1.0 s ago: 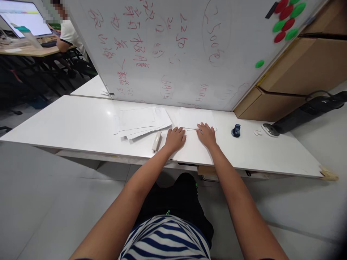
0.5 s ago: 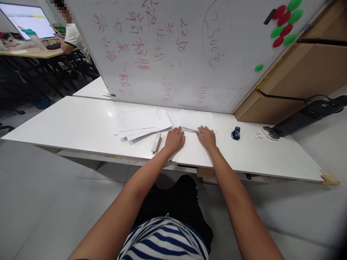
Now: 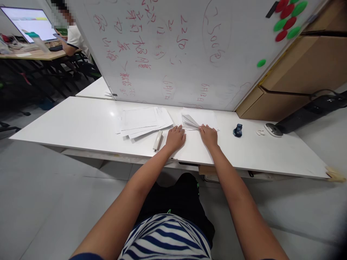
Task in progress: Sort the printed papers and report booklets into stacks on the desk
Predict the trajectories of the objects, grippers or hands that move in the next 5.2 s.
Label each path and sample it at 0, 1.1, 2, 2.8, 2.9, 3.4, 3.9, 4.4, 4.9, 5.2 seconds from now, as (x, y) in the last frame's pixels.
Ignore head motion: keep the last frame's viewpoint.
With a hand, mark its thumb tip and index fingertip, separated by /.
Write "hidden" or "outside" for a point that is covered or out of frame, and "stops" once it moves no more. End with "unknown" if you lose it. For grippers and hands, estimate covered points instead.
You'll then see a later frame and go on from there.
bunch of white paper sheets: (197, 118) (198, 120) (200, 113) (184, 166) (184, 166) (192, 166) (194, 167) (197, 152) (192, 147) (192, 147)
left hand: (185, 135)/(185, 131) (186, 136)/(186, 131) (189, 135)/(188, 129) (172, 168)/(173, 165) (172, 168)/(173, 166) (168, 166)/(172, 172) (172, 164)/(171, 167) (172, 156)/(171, 158) (176, 147)/(175, 145) (178, 146)/(178, 144)
right hand: (201, 128)/(198, 128) (196, 129)/(197, 125) (206, 128)/(206, 119) (209, 172)/(221, 165) (203, 173)/(206, 167) (212, 172)/(209, 168) (211, 172)/(210, 168) (213, 158)/(214, 153) (203, 150)/(204, 145) (202, 150)/(202, 144)

